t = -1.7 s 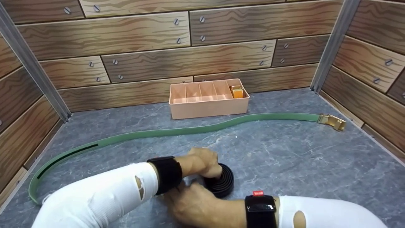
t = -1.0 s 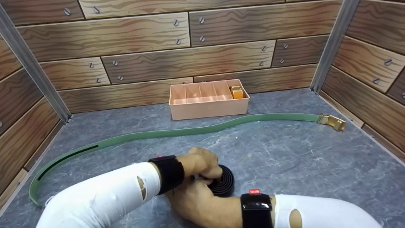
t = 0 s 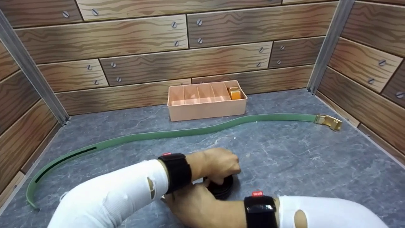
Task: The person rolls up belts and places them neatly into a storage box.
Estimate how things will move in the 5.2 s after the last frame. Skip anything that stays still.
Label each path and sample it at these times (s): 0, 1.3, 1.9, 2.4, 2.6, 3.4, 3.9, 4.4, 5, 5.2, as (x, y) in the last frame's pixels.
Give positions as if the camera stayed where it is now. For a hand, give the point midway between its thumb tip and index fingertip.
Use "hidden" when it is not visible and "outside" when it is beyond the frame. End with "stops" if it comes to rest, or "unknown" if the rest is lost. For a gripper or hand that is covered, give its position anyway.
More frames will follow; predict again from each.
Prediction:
black belt with gold buckle: (221, 187) (211, 169) (209, 179) (208, 164) (212, 156) (217, 148) (218, 147) (215, 147) (216, 148) (220, 148)
left hand: (229, 176) (215, 172) (210, 168) (216, 159) (218, 155) (224, 153) (223, 152) (222, 152) (231, 156) (228, 155)
right hand: (178, 192) (209, 184) (214, 166) (216, 161) (217, 160) (223, 150) (224, 136) (219, 141) (220, 145) (227, 143)

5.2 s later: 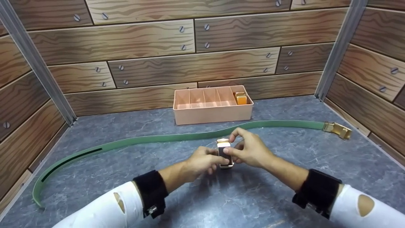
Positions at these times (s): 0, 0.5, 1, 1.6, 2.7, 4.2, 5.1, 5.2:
black belt with gold buckle: (225, 153) (224, 143) (219, 141) (222, 149) (229, 111) (226, 95) (227, 100) (227, 99)
left hand: (233, 162) (235, 151) (229, 148) (227, 144) (230, 116) (230, 96) (230, 102) (231, 101)
right hand: (233, 149) (231, 151) (227, 144) (229, 146) (238, 112) (232, 95) (235, 101) (235, 101)

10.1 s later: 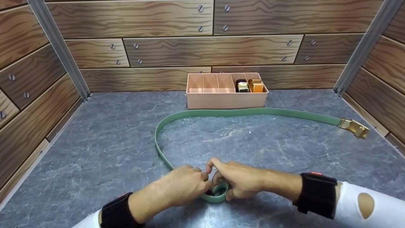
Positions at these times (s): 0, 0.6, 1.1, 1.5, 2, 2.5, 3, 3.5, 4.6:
left hand: (206, 190) (220, 192) (217, 197) (216, 196) (215, 194) (217, 196) (219, 196) (218, 195) (223, 197)
right hand: (224, 188) (226, 191) (221, 205) (216, 205) (219, 204) (222, 201) (226, 201) (224, 201) (226, 193)

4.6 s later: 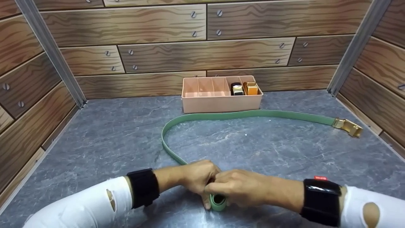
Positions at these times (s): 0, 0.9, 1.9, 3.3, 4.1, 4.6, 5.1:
green belt with gold buckle: (194, 117) (194, 117) (194, 119) (196, 124) (198, 127) (199, 128) (200, 131)
left hand: (220, 201) (219, 204) (220, 203) (213, 202) (212, 203) stops
right hand: (223, 197) (224, 202) (225, 206) (222, 205) stops

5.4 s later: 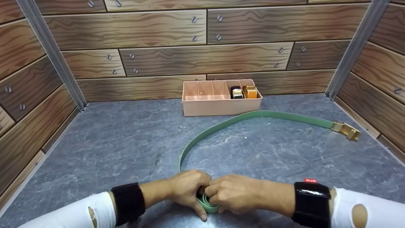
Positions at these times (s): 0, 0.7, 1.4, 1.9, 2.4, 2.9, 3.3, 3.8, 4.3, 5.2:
green belt with gold buckle: (202, 136) (204, 138) (209, 143) (211, 145) (213, 146) (213, 148) (215, 149) (216, 152) (219, 154) (225, 158)

